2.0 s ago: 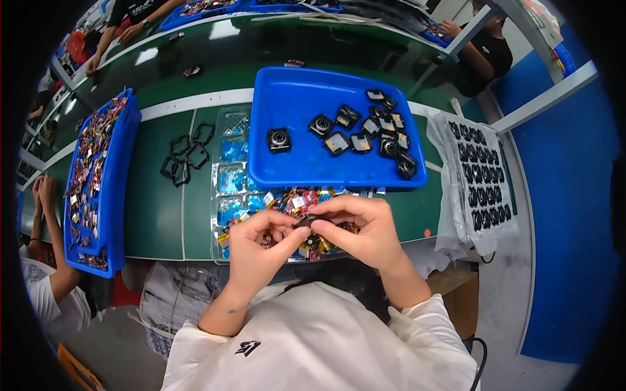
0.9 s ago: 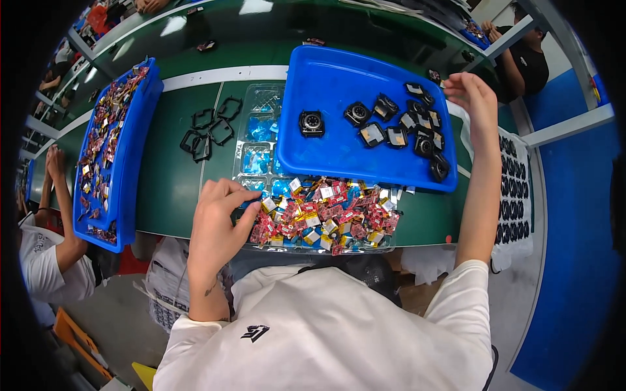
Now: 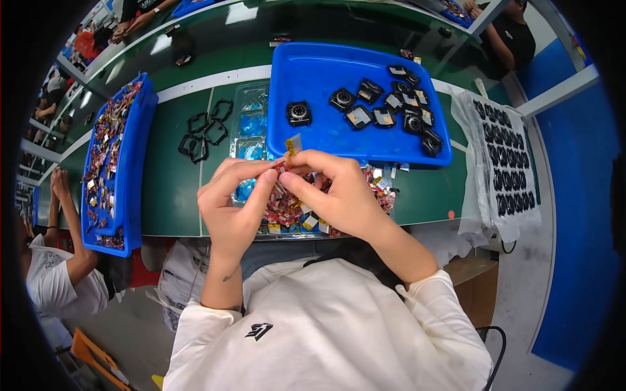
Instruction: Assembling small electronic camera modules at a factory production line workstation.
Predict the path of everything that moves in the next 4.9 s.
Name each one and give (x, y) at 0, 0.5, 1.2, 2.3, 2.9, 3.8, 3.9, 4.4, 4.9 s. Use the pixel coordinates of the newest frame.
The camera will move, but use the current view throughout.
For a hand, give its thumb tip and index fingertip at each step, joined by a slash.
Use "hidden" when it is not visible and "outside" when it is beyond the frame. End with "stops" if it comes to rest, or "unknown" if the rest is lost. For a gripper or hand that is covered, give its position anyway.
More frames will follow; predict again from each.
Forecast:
red circuit board with battery: (286, 162) (292, 158) (300, 181) (294, 208) (267, 200) (265, 208) (267, 209) (288, 189) (288, 189)
black square housing: (298, 113) (298, 113) (298, 113) (298, 113) (298, 113) (347, 97) (359, 110) (327, 182) (325, 182)
left hand: (271, 171)/(269, 164) (276, 169)/(273, 168) (292, 191)/(289, 183) (303, 209)/(301, 205) (278, 196)/(279, 194) (286, 207)/(288, 204) (291, 206)/(291, 204) (311, 181)/(308, 180) (307, 183)/(303, 180)
right hand: (287, 180)/(288, 170) (302, 172)/(302, 161) (318, 186)/(307, 177) (328, 203)/(325, 192) (327, 183)/(320, 167) (341, 92)/(334, 77) (349, 110)/(344, 87) (323, 187)/(315, 160) (323, 185)/(314, 167)

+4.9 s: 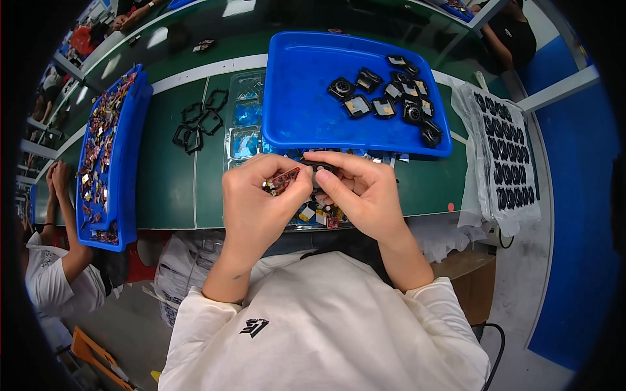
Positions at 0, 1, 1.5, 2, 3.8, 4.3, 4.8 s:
red circuit board with battery: (283, 180) (317, 182) (308, 179) (402, 37) (318, 27) stops
black square housing: (322, 173) (337, 181) (320, 175) (407, 35) (318, 26) stops
red circuit board with battery: hidden hidden hidden hidden (299, 185) (295, 202) (307, 202)
left hand: (303, 174)/(299, 171) (314, 196)/(311, 188) (310, 186)/(301, 174) (240, 170)/(241, 162) (291, 191)/(288, 181) (286, 206)/(279, 203) (302, 211)/(296, 203)
right hand: (320, 176)/(310, 157) (332, 178)/(324, 162) (325, 180)/(316, 162) (403, 31)/(407, 33) (313, 189)/(309, 178) (316, 203)/(315, 198) (324, 218)/(316, 199)

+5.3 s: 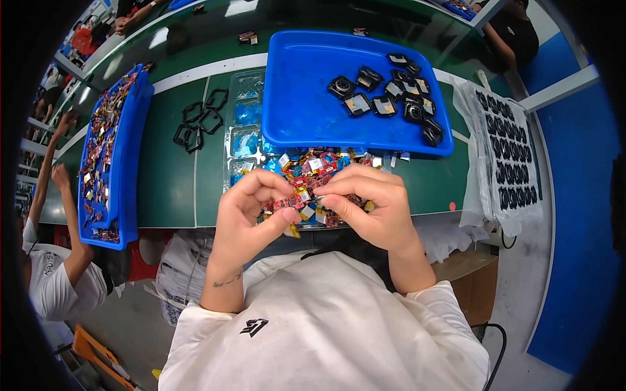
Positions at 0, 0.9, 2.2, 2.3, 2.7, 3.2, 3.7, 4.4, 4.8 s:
red circuit board with battery: (291, 203) (297, 220) (267, 207) (264, 205) (273, 190) (276, 193) (276, 194) (286, 199) (311, 187)
black square housing: (357, 105) (357, 105) (360, 113) (364, 115) (328, 165) (315, 180) (312, 180) (319, 181) (331, 182)
left hand: (294, 206)/(285, 198) (314, 228)/(311, 223) (293, 204)/(289, 204) (292, 201)/(288, 201) (307, 183)/(304, 180) (305, 183)/(303, 180) (303, 183)/(302, 181) (306, 190)/(301, 178) (309, 196)/(307, 189)
right hand: (326, 199)/(323, 192) (323, 232)/(320, 223) (368, 108)/(374, 96) (369, 119)/(374, 104) (326, 166)/(322, 142) (312, 186)/(303, 162) (317, 187)/(306, 162) (328, 176)/(316, 155) (328, 181)/(320, 165)

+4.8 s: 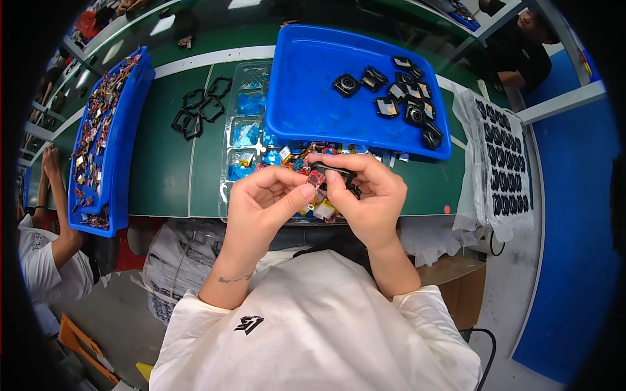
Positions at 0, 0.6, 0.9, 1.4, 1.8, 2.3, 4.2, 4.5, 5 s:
red circuit board with battery: (316, 180) (311, 169) (378, 50) (406, 48) (398, 39) stops
black square housing: (335, 177) (328, 169) (387, 48) (410, 47) (398, 38) stops
red circuit board with battery: hidden hidden hidden hidden (276, 172) (292, 162) (306, 199) (293, 204) (293, 202)
left hand: (312, 189)/(309, 182) (314, 180)/(299, 179) (288, 167)/(279, 172) (248, 164)/(243, 162) (270, 172)/(268, 164) (281, 165)/(277, 150) (315, 206)/(313, 199) stops
right hand: (330, 176)/(324, 159) (328, 175)/(321, 157) (386, 46)/(383, 40) (410, 44)/(415, 45) (382, 62)/(378, 53) (307, 175)/(306, 159) (335, 190)/(333, 181) (333, 205)/(331, 202) (329, 201)/(328, 202)

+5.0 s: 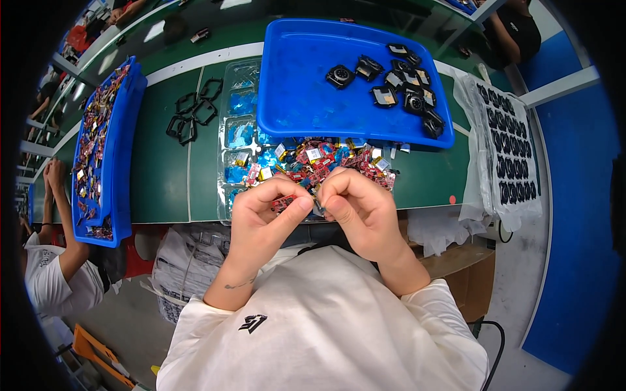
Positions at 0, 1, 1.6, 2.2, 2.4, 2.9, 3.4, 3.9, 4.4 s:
red circuit board with battery: (290, 202) (270, 211) (282, 192) (283, 195) (285, 197) (285, 200) (289, 201) (323, 194) (311, 188)
black square housing: (383, 97) (382, 109) (324, 175) (322, 180) (323, 182) (324, 184) (332, 180) (342, 185) (327, 188)
left hand: (310, 204)/(308, 201) (307, 214)/(303, 211) (310, 180)/(308, 176) (311, 182)/(309, 178) (312, 181)/(309, 178) (311, 183)/(308, 179) (309, 189)/(304, 182) (320, 205)/(319, 199) (316, 196)/(304, 176)
right hand: (326, 200)/(325, 200) (388, 106)/(391, 95) (325, 185)/(313, 159) (325, 185)/(315, 162) (328, 178)/(316, 161) (328, 184)/(313, 163) (341, 176)/(330, 156) (337, 181)/(337, 168) (330, 197)/(333, 177)

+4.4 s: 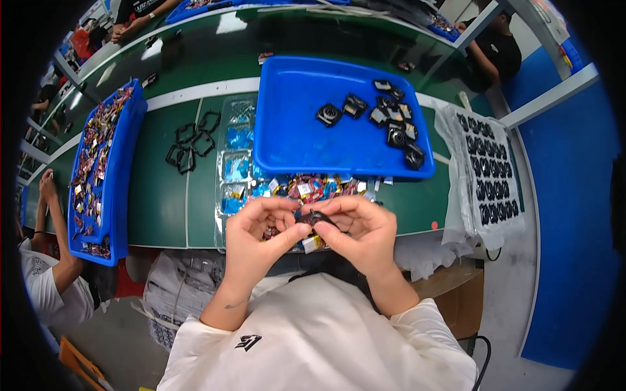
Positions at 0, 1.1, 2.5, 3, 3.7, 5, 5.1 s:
red circuit board with battery: (304, 219) (384, 47) stops
black square housing: (318, 219) (387, 44) stops
small black plastic part: hidden (447, 65) (442, 75) (425, 72) stops
left hand: (307, 227)/(296, 208) (190, 195)/(190, 187) (192, 197)/(198, 205) (201, 192)/(202, 192) (209, 194)/(208, 190) (303, 207)/(302, 208) (301, 204)/(298, 205)
right hand: (319, 227)/(323, 209) (440, 70)/(446, 64) (435, 73)/(450, 79) (391, 120)/(388, 121) (331, 184)/(332, 177) (345, 180)/(346, 175) (348, 177)/(350, 173)

